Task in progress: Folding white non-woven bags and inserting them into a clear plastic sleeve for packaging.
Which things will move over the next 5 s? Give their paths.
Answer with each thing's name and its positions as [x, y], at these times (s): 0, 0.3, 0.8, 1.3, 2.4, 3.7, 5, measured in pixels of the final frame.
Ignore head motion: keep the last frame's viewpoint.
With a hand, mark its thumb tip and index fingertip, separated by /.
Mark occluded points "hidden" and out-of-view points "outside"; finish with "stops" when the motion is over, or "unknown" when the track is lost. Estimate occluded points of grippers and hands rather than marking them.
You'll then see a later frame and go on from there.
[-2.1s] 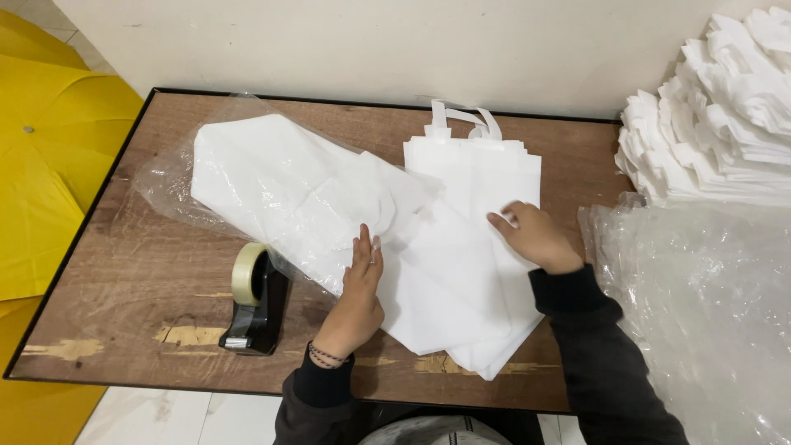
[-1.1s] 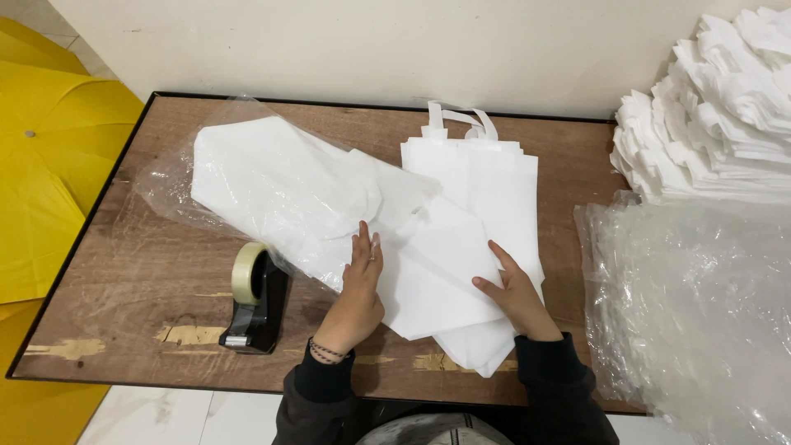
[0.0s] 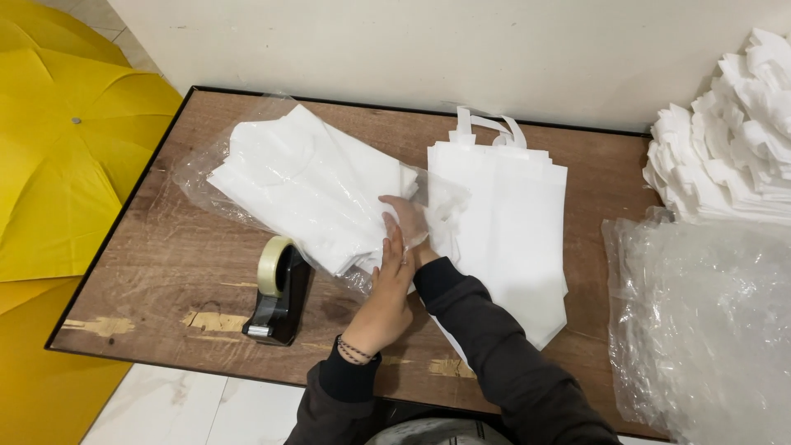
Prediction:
white non-woven bag: [319, 188] [311, 185] [316, 184] [274, 167] stops
white non-woven bag: [501, 237] [501, 237] [501, 237] [540, 251] [589, 285] [474, 329] [448, 276]
clear plastic sleeve: [315, 192] [320, 188] [325, 188] [334, 188] [327, 191] [324, 191] [327, 199]
right hand: [387, 212]/[383, 197] [377, 205]/[380, 199] [382, 230]/[381, 206] [550, 287]/[562, 286] [639, 335]/[656, 310] [510, 360]/[501, 339] [494, 262]/[487, 232]

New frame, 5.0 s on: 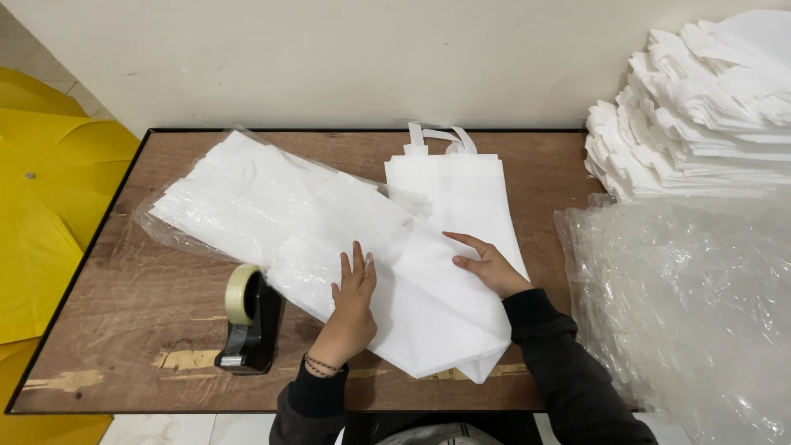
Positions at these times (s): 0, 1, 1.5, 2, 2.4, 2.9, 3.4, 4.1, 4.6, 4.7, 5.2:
white non-woven bag: [393, 274] [396, 257] [405, 253] [395, 264] [402, 247] [402, 265] [392, 239] [395, 237] [413, 241] stops
clear plastic sleeve: [282, 220] [281, 214] [279, 215] [282, 219] [279, 219] [276, 218] [273, 218] [268, 216] stops
left hand: [358, 310]/[370, 258] [361, 308]/[371, 257] [367, 306]/[373, 254] [374, 309]/[380, 258] [371, 311]/[377, 257] [371, 309]/[374, 257] [374, 313]/[371, 257] [361, 288]/[362, 253] [359, 292]/[362, 256] stops
right hand: [450, 261]/[442, 234] [454, 241]/[461, 220] [469, 245]/[478, 224] [456, 252]/[464, 230] [454, 245]/[460, 229] [497, 279]/[493, 256] [491, 264]/[481, 248] [363, 251]/[357, 242] [401, 244]/[390, 239] [409, 244]/[398, 239] [434, 241]/[417, 236]

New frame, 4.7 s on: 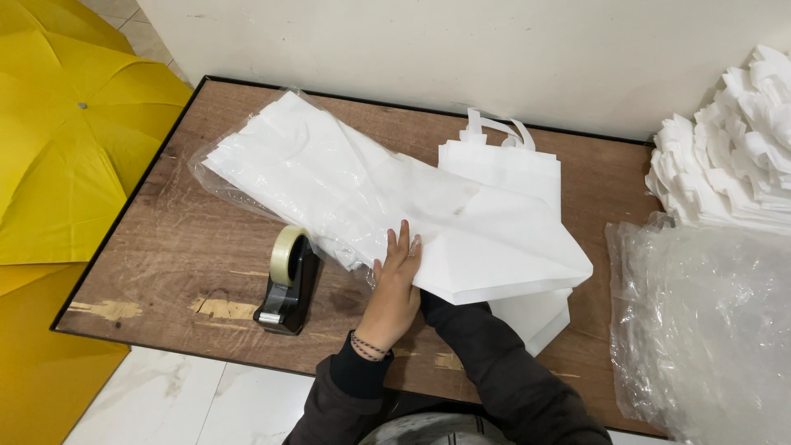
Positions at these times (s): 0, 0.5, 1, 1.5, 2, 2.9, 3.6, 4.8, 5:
white non-woven bag: [457, 232] [457, 235] [456, 242] [449, 238] [434, 240] [433, 235] [440, 245] [420, 221] [422, 221]
left hand: [413, 277]/[420, 241] [412, 280]/[422, 244] [412, 279]/[422, 245] [409, 278]/[415, 243] [405, 299]/[420, 254] [415, 299]/[440, 256] [420, 294]/[436, 249] [429, 291]/[442, 243] [425, 292]/[443, 240]
right hand: [453, 234]/[439, 228] [477, 236]/[458, 227] [492, 239]/[468, 229] [540, 257]/[500, 238] [519, 288]/[532, 253] [520, 285]/[532, 251] [536, 271]/[529, 239] [354, 255]/[352, 217] [354, 251]/[355, 212]

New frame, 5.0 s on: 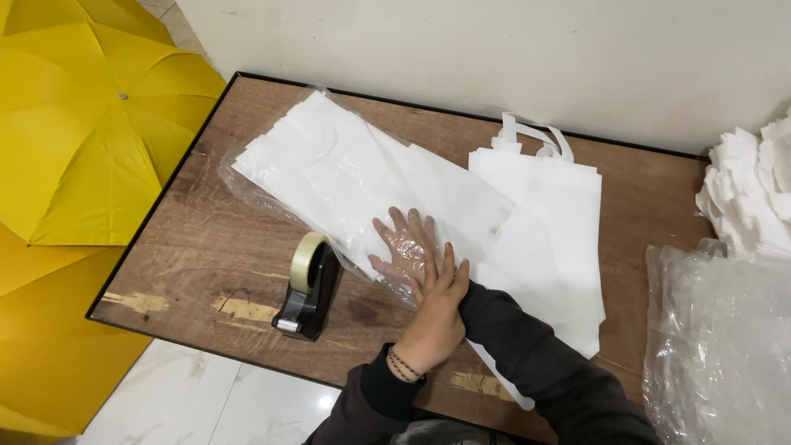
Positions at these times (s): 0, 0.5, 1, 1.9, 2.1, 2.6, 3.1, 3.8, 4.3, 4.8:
white non-woven bag: [447, 235] [431, 231] [441, 234] [443, 241] [451, 244] [496, 231] [490, 217] [484, 215] [464, 245] [418, 214]
left hand: [447, 313]/[469, 260] [448, 320]/[472, 265] [454, 315]/[474, 262] [440, 300]/[459, 242] [432, 300]/[456, 244] [445, 265]/[446, 229] [416, 242]/[423, 220] [411, 243]/[423, 224] [405, 283]/[417, 256] [453, 304]/[467, 257]
right hand: [376, 262]/[379, 222] [370, 234]/[349, 222] [372, 230]/[392, 189] [424, 285]/[428, 229] [428, 302]/[438, 242] [472, 227]/[466, 224] [454, 266]/[439, 253] [488, 224]/[487, 208] [562, 255]/[560, 240] [477, 231]/[481, 205]

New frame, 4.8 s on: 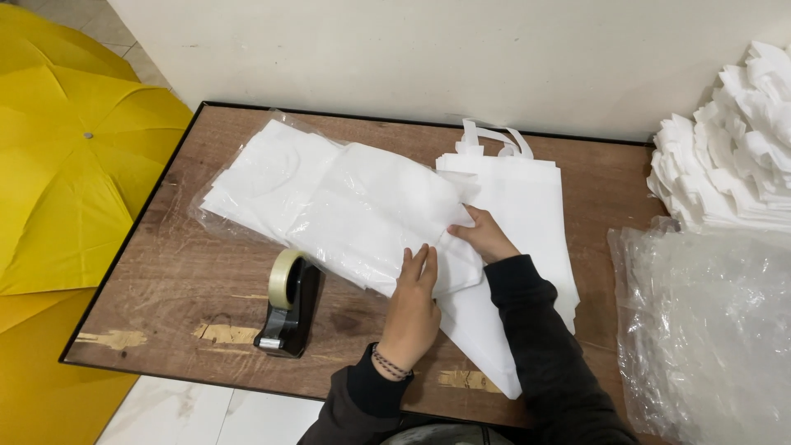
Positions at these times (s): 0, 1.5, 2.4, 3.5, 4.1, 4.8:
white non-woven bag: [386, 220] [377, 231] [376, 231] [322, 211] [322, 208] [335, 204]
left hand: [422, 299]/[431, 253] [419, 299]/[436, 261] [416, 305]/[413, 270] [420, 315]/[424, 277] [417, 331]/[439, 288] [417, 321]/[427, 273]
right hand: [443, 230]/[445, 205] [357, 251]/[354, 217] [348, 226]/[343, 214] [282, 225]/[282, 189] [303, 218]/[313, 196] [328, 238]/[330, 208]

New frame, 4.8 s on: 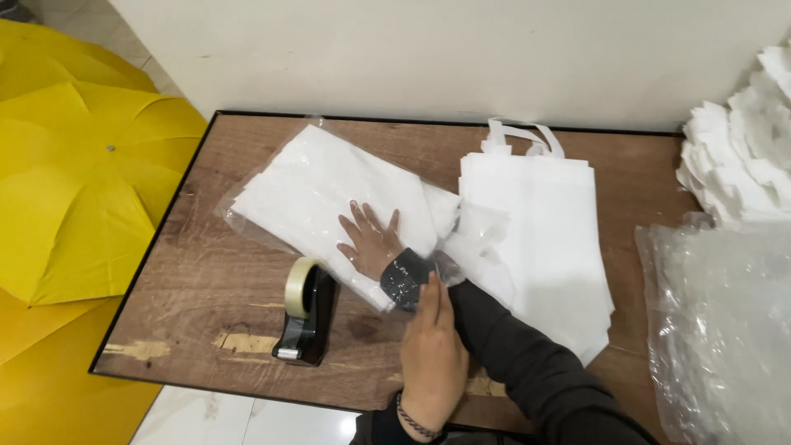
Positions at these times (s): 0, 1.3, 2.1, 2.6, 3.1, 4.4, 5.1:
white non-woven bag: [534, 250] [538, 275] [628, 331] [542, 367] [493, 348] [468, 323] [435, 274]
clear plastic sleeve: [358, 220] [381, 221] [376, 217] [373, 220] stops
left hand: [433, 332]/[442, 282] [431, 314]/[437, 267] [431, 308]/[435, 263] [426, 314]/[446, 255] [425, 320]/[450, 259] [433, 334]/[464, 269] [438, 335]/[469, 274]
right hand: [341, 246]/[342, 215] [602, 304]/[625, 288] [733, 379]/[740, 337] [635, 392]/[632, 348] [557, 351]/[550, 315] [493, 264]/[477, 252] [491, 224]/[468, 204]

